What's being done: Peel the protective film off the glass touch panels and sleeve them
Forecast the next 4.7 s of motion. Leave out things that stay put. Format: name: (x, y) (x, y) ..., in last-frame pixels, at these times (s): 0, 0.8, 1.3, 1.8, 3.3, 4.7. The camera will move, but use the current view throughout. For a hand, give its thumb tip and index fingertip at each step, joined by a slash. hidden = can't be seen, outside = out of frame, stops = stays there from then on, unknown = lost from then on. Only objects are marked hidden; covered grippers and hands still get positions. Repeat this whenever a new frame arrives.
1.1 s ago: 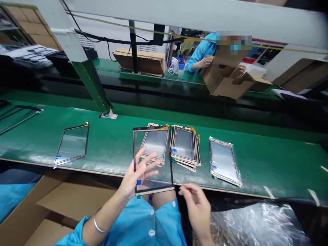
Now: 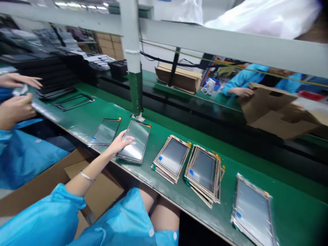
black-framed glass touch panel: (173, 156) (173, 156) (174, 154) (174, 155) (175, 170) (160, 215)
left hand: (134, 141)/(130, 131) (165, 156)/(166, 147) (168, 156)/(166, 146) (168, 152)/(167, 147) (161, 166)/(169, 163) (165, 210)/(172, 211)

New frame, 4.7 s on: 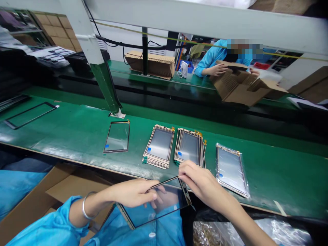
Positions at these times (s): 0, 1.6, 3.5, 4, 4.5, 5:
black-framed glass touch panel: (155, 203) (161, 151) (64, 136) stops
black-framed glass touch panel: (159, 144) (159, 144) (159, 144) (159, 144) (158, 143) (157, 178)
left hand: (159, 196)/(166, 194) (153, 151)/(155, 140) (62, 135)/(57, 129) (152, 146)/(152, 138) (152, 143)/(147, 131) (152, 172)/(158, 166)
right hand: (182, 175)/(180, 180) (209, 210)/(204, 209) (209, 192)/(205, 188) (168, 157)/(169, 151) (164, 155)/(168, 148) (186, 144)/(182, 158)

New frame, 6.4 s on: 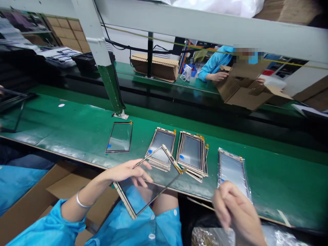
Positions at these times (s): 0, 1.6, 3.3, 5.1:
black-framed glass touch panel: (148, 180) (167, 156) (143, 155) (70, 138)
left hand: (146, 172)/(148, 171) (160, 162)/(164, 150) (136, 161)/(142, 149) unknown
right hand: (227, 191)/(224, 200) (220, 223)/(216, 222) unknown

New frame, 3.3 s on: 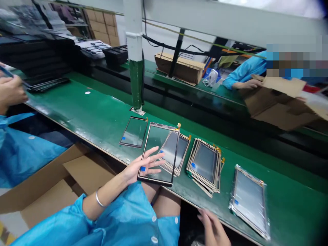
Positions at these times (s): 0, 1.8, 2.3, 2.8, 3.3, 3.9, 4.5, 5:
black-framed glass touch panel: (160, 154) (95, 124) stops
black-framed glass touch panel: (204, 161) (204, 161) (204, 161) (207, 157) (202, 174) (170, 197) (172, 212) (169, 188)

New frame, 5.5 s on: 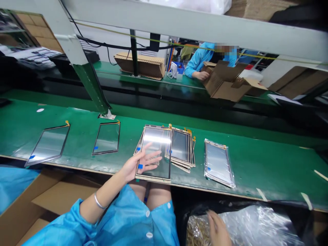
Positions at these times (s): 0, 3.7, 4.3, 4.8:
black-framed glass touch panel: (155, 154) (95, 126) stops
plastic-wrapped bundle of touch panels: (219, 163) (213, 159) stops
left hand: (146, 150)/(151, 144) (210, 151)/(208, 152) (209, 151)/(206, 152) unknown
right hand: (206, 215)/(205, 215) (225, 166)/(224, 165) (224, 164)/(222, 164) (222, 162)/(222, 163)

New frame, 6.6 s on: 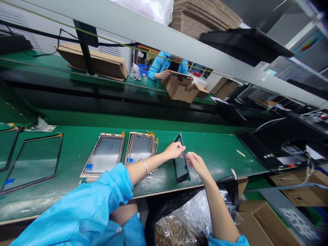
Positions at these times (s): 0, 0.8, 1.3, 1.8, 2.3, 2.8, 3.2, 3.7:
left hand: (186, 148)/(184, 151) (191, 153)/(189, 153) (190, 152)/(187, 152) (187, 146)/(184, 147) (186, 144)/(184, 145) (185, 140)/(182, 138) (182, 146)/(181, 141) (185, 148)/(181, 149)
right hand: (187, 152)/(188, 160) (189, 155)/(190, 156) (188, 149)/(188, 149) (184, 146)/(187, 148) (183, 146)/(186, 146) (180, 146)/(181, 144) stops

